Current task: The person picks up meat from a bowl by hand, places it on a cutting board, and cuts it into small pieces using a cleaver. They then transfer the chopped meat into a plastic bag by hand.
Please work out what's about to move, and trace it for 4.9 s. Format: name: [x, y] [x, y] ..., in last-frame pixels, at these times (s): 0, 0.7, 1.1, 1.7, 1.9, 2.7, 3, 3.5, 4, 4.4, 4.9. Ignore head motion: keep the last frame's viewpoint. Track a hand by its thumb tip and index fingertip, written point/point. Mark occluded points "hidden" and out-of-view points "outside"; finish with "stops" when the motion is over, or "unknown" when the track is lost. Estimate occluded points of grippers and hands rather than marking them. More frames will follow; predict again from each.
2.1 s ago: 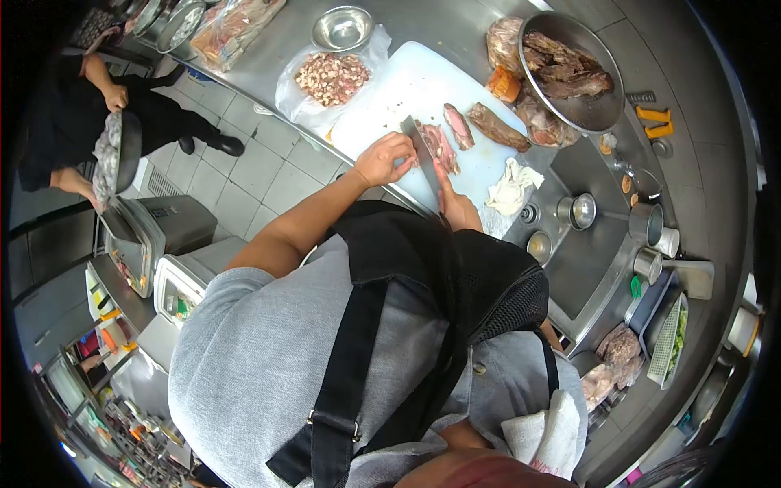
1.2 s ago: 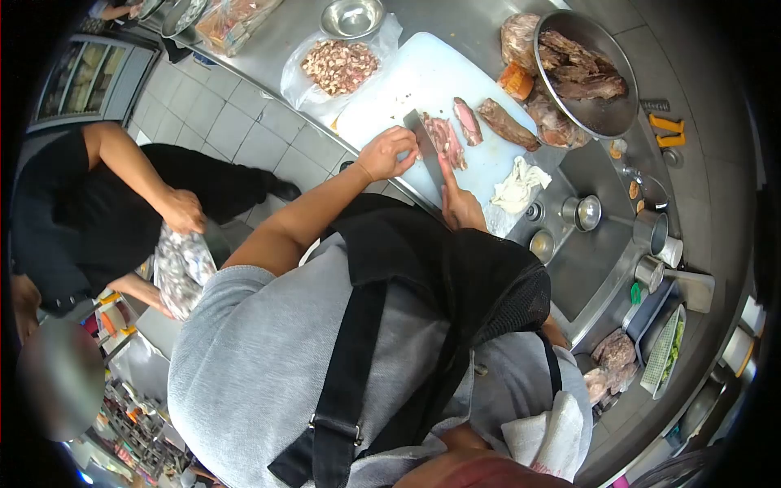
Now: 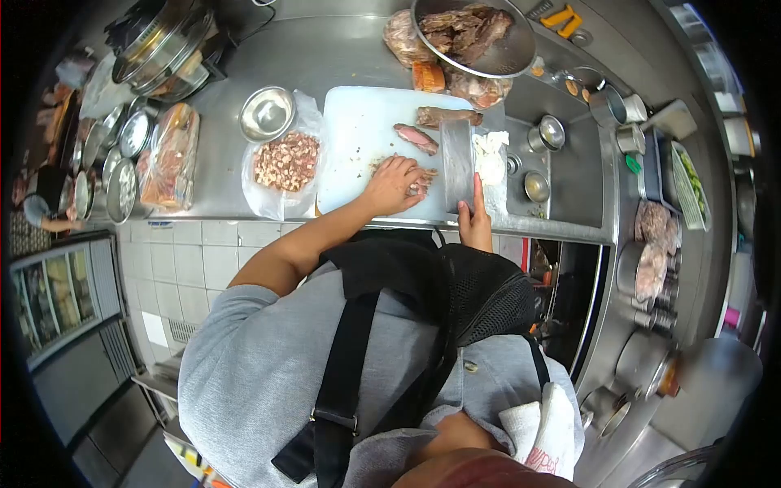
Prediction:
steel cleaver: [458, 165] [438, 192] [445, 188] [437, 187] [435, 190] [426, 189] [425, 179] [417, 174] [419, 174] [420, 175] [414, 179]
left hand: [421, 197]/[425, 170] [420, 192]/[417, 172] [421, 184]/[423, 178] [417, 182]/[419, 175] [420, 183]/[421, 177] [413, 181]/[414, 176] [409, 177]/[411, 170] [405, 180]/[407, 173] [406, 192]/[410, 167] stops
right hand: [461, 204]/[477, 173] [446, 234]/[455, 201] [457, 231]/[464, 196] [448, 240]/[456, 194] [442, 245]/[451, 199] [435, 238]/[442, 196] [433, 220]/[440, 185] [425, 224]/[430, 182] [427, 219]/[433, 180] [433, 225]/[439, 185] [428, 235]/[429, 190]

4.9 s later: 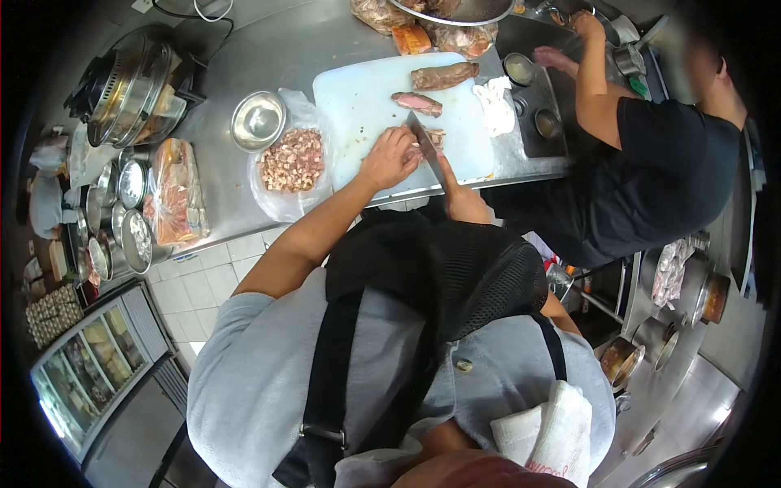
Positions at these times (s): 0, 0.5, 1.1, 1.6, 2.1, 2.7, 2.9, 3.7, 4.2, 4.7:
steel cleaver: [426, 145] [429, 147] [416, 140] [427, 150] [415, 146] [419, 151] [418, 156] [420, 157] [408, 152] [411, 160]
left hand: [417, 157]/[415, 139] [412, 154]/[409, 138] [415, 159]/[411, 142] [411, 166]/[404, 142] [411, 166]/[405, 145] [405, 165]/[400, 145] [405, 163]/[399, 147] [403, 167]/[395, 146] [402, 165]/[396, 148] [397, 167]/[389, 150]
right hand: [454, 199]/[444, 153] [457, 195]/[451, 151] [441, 180]/[435, 141] [455, 196]/[448, 157] [444, 194]/[434, 152] [448, 190]/[443, 155] [447, 196]/[440, 160] [449, 197]/[442, 160] [437, 194]/[427, 155] [440, 197]/[433, 162]

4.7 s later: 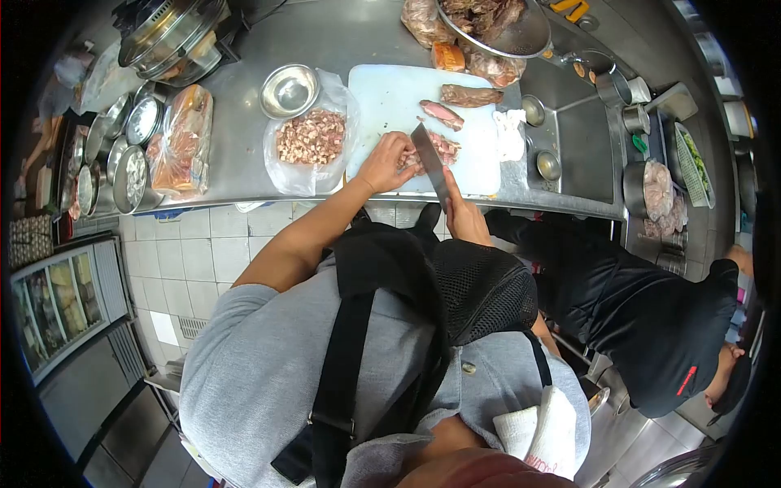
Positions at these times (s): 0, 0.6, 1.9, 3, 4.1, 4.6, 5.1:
steel cleaver: [430, 161] [417, 147] [415, 156] [476, 158] [374, 147] [442, 146] [449, 160]
small steel bowl: [289, 93] [289, 93] [289, 93] [289, 93] [289, 93] [288, 89] [235, 74]
bunch of cut meat pieces: [434, 151] [437, 148] [434, 147] [420, 149] [319, 117] [321, 134] [321, 134]
left hand: [413, 167]/[410, 148] [414, 171]/[411, 153] [404, 172]/[403, 163] [421, 160]/[412, 136] [345, 108]/[333, 99] [319, 111]/[305, 96] [288, 101]/[280, 94]
right hand: [449, 202]/[450, 166] [434, 190]/[435, 153] [436, 194]/[435, 158] [488, 192]/[495, 163] [392, 156]/[378, 118] [463, 177]/[464, 143] [463, 196]/[471, 164]

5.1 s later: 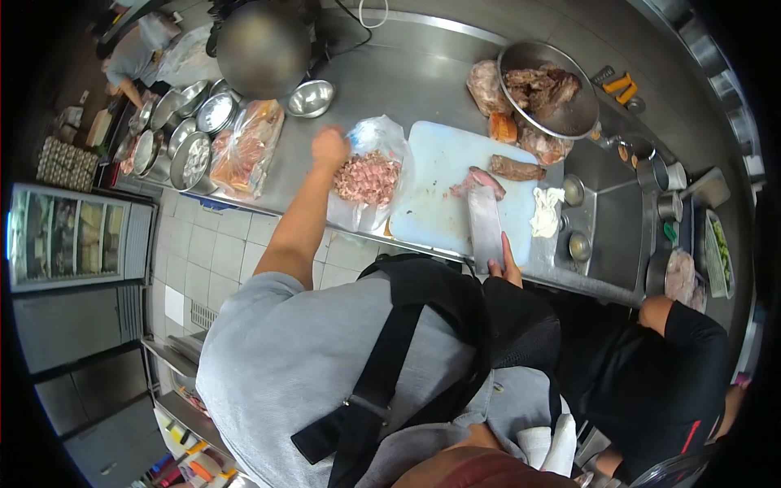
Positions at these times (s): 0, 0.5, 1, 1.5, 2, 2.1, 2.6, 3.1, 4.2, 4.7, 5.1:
steel cleaver: [484, 227] [476, 223] [490, 234] [528, 234] [500, 235] [496, 232] [498, 237] [505, 235] [500, 244] [496, 232] [495, 234]
bunch of cut meat pieces: [371, 174] [371, 174] [371, 174] [472, 193] [442, 207] [447, 208] [457, 206] [460, 209] [452, 211] stops
left hand: [353, 138]/[347, 130] [323, 133]/[319, 131] [448, 208]/[445, 188] [488, 205]/[486, 192] [453, 224]/[453, 208] [459, 217]/[459, 204] [465, 209]/[465, 204] [472, 213]/[473, 206] [465, 223]/[465, 217] [470, 223]/[469, 218] [472, 225]/[473, 217]
right hand: [490, 262]/[504, 234] [486, 260]/[495, 229] [500, 270]/[508, 240] [534, 267]/[545, 241] [510, 265]/[517, 239] [508, 264]/[514, 236] [505, 270]/[514, 242] [514, 268]/[522, 240] [513, 280]/[516, 250] [512, 269]/[515, 238] [513, 271]/[513, 242]

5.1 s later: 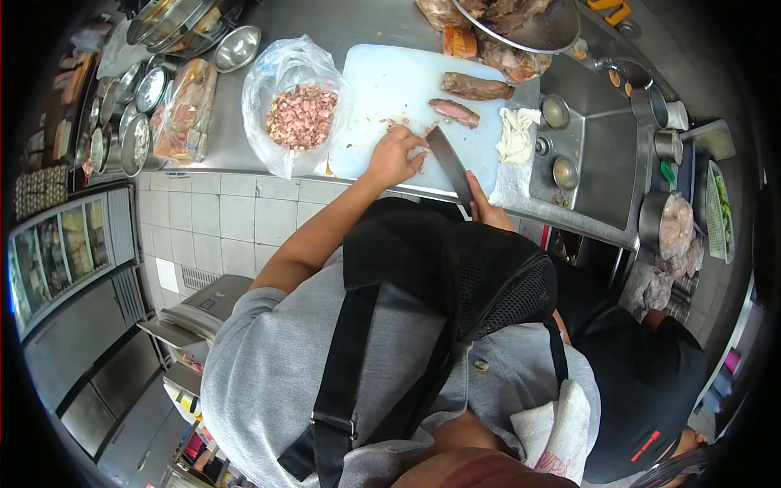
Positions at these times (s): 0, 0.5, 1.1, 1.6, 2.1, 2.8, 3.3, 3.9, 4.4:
steel cleaver: [449, 163] [460, 159] [449, 159] [454, 152] [476, 183] [359, 125] [466, 146] [447, 157] [448, 156]
bunch of cut meat pieces: [415, 140] [424, 137] [418, 140] [413, 138] [436, 143] [284, 85] hidden hidden hidden
left hand: [422, 154]/[423, 145] [426, 149]/[427, 145] [425, 151]/[426, 146] [402, 136]/[395, 117] [437, 146]/[435, 123] [287, 72]/[292, 65] [295, 115]/[297, 107] [283, 107]/[291, 102] [404, 138]/[402, 133]
right hand: [473, 205]/[471, 172] [482, 201]/[483, 165] [474, 196]/[472, 161] [478, 191]/[477, 157] [469, 214]/[494, 195] [383, 161]/[386, 120] [478, 184]/[488, 151] [469, 190]/[473, 156] [466, 191]/[468, 157]

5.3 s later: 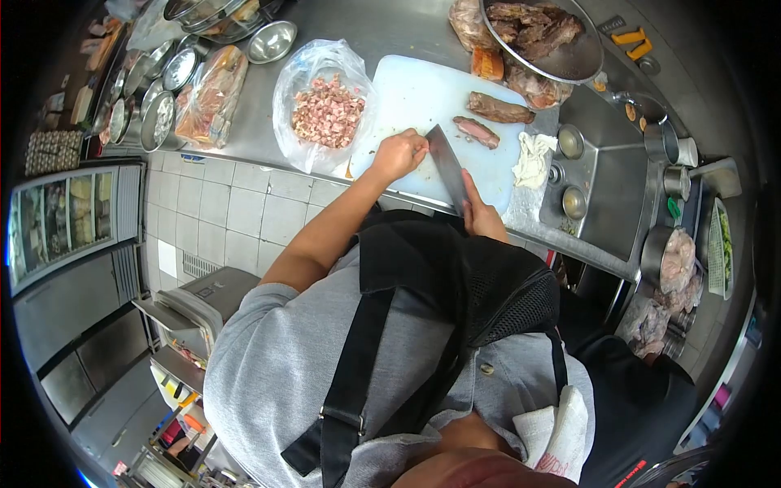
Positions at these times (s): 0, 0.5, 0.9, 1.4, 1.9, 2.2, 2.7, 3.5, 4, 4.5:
steel cleaver: [448, 166] [481, 195] [484, 190] [485, 189] [484, 190] [486, 191] [483, 194] [509, 206] [512, 199] [486, 172]
pink slice of cooked meat: [477, 132] [477, 132] [477, 132] [477, 132] [477, 132] [477, 132] [477, 132] [484, 136] [443, 166] [444, 163]
left hand: [425, 150]/[424, 147] [440, 157]/[439, 152] [394, 123]/[398, 123] [315, 94]/[315, 88] [311, 100]/[312, 97] [331, 105]/[337, 96] [307, 88]/[305, 87] [483, 136]/[482, 130] [432, 170]/[445, 157] [436, 160]/[440, 156]
right hand: [464, 205]/[466, 172] [491, 224]/[501, 197] [494, 220]/[502, 196] [498, 221]/[505, 192] [497, 221]/[505, 192] [499, 221]/[505, 191] [495, 225]/[504, 193] [512, 238]/[529, 210] [516, 236]/[531, 206] [501, 210]/[505, 193]

